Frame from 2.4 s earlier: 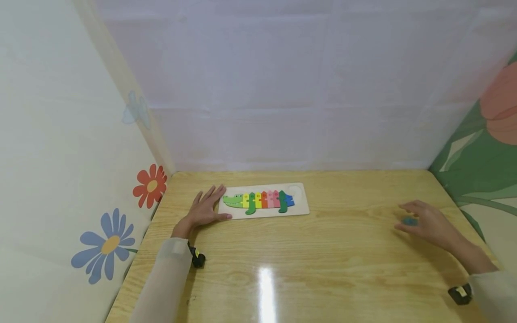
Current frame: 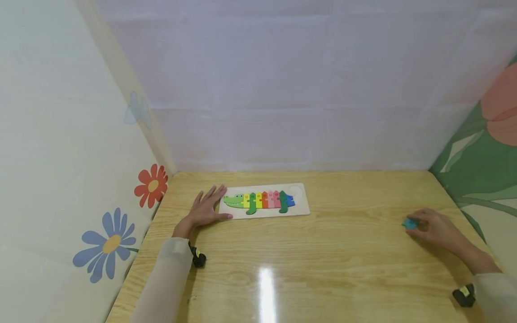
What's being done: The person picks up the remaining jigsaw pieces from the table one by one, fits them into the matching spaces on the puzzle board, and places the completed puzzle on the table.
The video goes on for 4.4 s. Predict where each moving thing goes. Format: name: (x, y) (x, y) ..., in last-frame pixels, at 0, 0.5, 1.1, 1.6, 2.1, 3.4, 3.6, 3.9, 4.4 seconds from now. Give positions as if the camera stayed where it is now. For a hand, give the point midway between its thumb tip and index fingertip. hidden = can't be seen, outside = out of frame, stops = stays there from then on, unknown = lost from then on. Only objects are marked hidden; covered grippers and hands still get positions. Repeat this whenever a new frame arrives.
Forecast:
teal jigsaw piece: (410, 223) (409, 223) (408, 222) (402, 219) (397, 217) (376, 208) (371, 207) (364, 205) (351, 203)
right hand: (399, 227) (397, 226) (396, 226) (392, 223) (386, 219) (364, 209) (359, 207) (353, 205) (340, 204)

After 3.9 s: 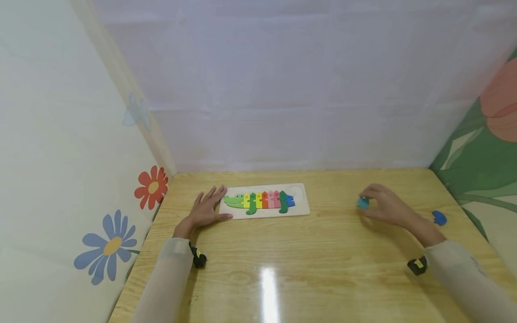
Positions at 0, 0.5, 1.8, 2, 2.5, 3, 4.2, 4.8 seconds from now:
teal jigsaw piece: (364, 204) (351, 202) (322, 199) (318, 199) (311, 199) (304, 198) (298, 197) hidden
right hand: (353, 204) (340, 203) (312, 200) (308, 200) (300, 201) (294, 199) (287, 199) unknown

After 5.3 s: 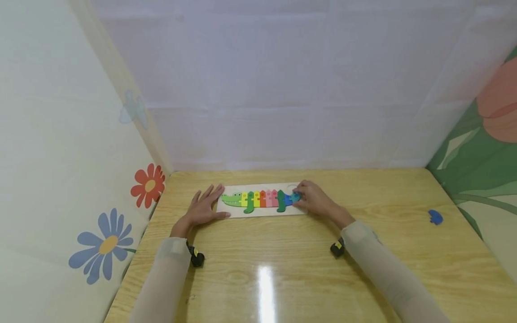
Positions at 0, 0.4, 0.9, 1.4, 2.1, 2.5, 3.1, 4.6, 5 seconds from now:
right hand: (284, 199) (284, 198) (287, 199) (293, 199) (307, 196) (317, 195) (330, 197) (369, 202) (380, 201)

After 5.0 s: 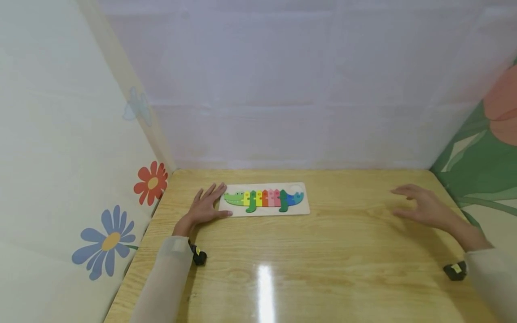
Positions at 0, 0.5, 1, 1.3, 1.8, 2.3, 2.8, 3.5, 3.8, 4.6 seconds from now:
right hand: (384, 203) (397, 202) (407, 205) (414, 207) (418, 212) (424, 219) (427, 222) stops

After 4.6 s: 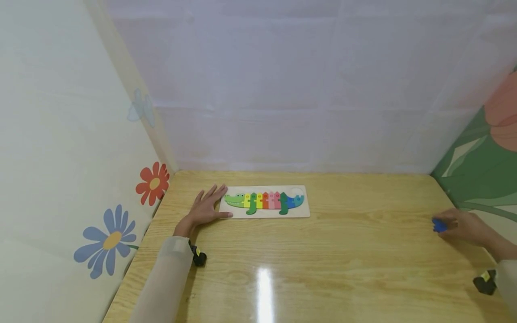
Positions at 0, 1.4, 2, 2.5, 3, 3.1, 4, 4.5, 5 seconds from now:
dark blue jigsaw piece: (439, 224) (425, 217) (416, 213) (410, 209) (402, 207) (400, 206) (387, 203) (379, 201) (370, 197)
right hand: (429, 225) (414, 219) (406, 216) (399, 212) (390, 210) (388, 209) (375, 205) (368, 203) (359, 199)

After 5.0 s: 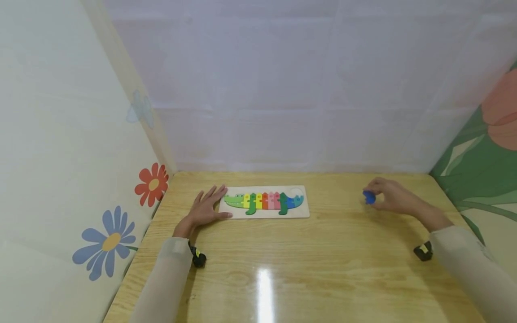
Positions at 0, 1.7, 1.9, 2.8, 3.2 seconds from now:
dark blue jigsaw piece: (369, 196) (337, 193) (334, 193) (322, 191) (316, 190)
right hand: (358, 199) (326, 194) (324, 194) (312, 193) (307, 192)

